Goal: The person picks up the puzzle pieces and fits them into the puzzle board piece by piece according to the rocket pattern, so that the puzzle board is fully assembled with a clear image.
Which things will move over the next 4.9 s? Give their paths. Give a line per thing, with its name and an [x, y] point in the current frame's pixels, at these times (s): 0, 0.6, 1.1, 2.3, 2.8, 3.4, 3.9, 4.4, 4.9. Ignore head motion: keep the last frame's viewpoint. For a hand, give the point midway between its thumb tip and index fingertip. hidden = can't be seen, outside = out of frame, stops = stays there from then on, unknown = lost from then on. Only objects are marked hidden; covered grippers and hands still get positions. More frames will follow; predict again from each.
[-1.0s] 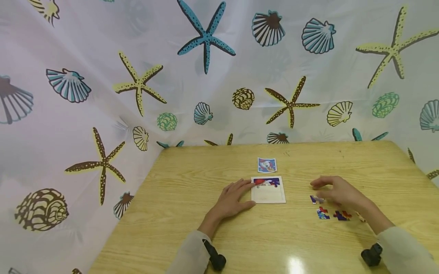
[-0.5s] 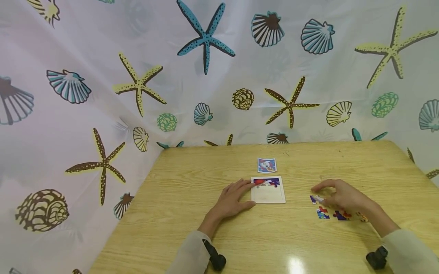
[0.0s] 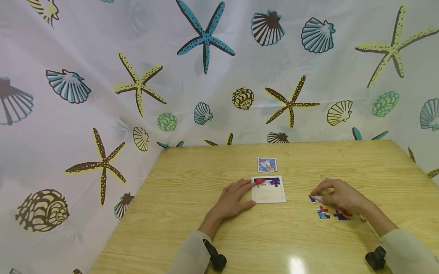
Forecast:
white and purple puzzle piece: [316, 199] [313, 197] [306, 191] [275, 187] [268, 187] [260, 188] stops
right hand: [294, 192] [291, 190] [287, 186] [259, 184] [252, 184] [245, 185] stops

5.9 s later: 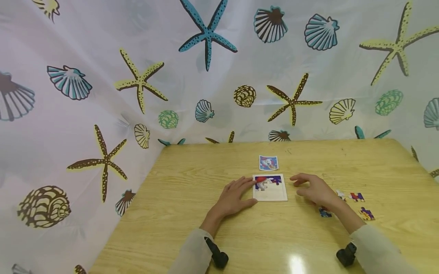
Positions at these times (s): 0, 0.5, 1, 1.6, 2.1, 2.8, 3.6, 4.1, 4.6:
white puzzle piece with dark spot: [340, 195] [340, 195] [340, 195] [340, 195] [340, 197] [335, 195] [310, 188] [301, 185] [291, 185]
right hand: [275, 180] [292, 180] [304, 182] [313, 185] [313, 190] [309, 188] [289, 181] [282, 179] [273, 179]

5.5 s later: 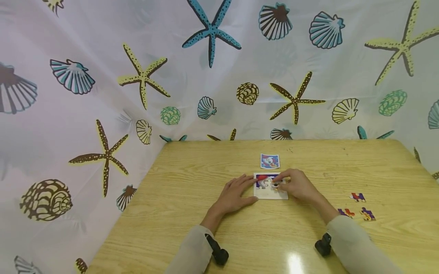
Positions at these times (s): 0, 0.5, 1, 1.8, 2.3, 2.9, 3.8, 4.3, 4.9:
right hand: [259, 179] [254, 180] [254, 180] [255, 180] [255, 179] [255, 180] [263, 173] [277, 174] [300, 178]

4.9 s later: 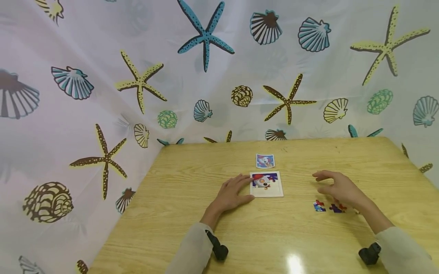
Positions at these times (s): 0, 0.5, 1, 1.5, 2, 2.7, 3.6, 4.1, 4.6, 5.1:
red and purple puzzle piece: [350, 192] [350, 192] [350, 192] [350, 192] [349, 193] [345, 190] [333, 184] [321, 180] [313, 178] [299, 177]
right hand: [294, 177] [307, 178] [321, 182] [326, 187] [325, 188] [322, 187] [312, 175] [303, 173] [296, 171] [282, 171]

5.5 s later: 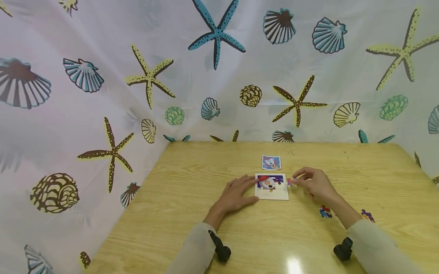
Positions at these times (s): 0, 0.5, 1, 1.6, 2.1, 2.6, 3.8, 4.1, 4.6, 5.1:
red and purple puzzle piece: [291, 182] [281, 183] stops
right hand: [275, 175] [265, 175] [262, 179] [262, 179] [261, 178] [264, 177] [292, 182] [298, 191] [304, 206] [300, 209]

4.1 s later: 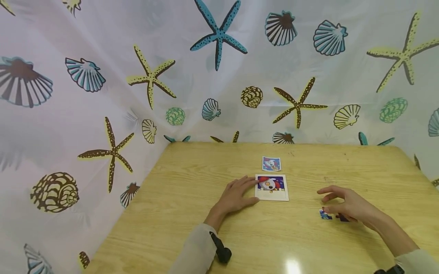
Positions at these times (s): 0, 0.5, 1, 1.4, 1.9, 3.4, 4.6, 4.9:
blue and red puzzle piece: [325, 215] [325, 214] [323, 218] [322, 215] [321, 212] [279, 192] [262, 193] [262, 192]
right hand: [299, 192] [304, 207] [300, 210] [298, 209] [297, 206] [262, 186] [247, 188] [247, 189]

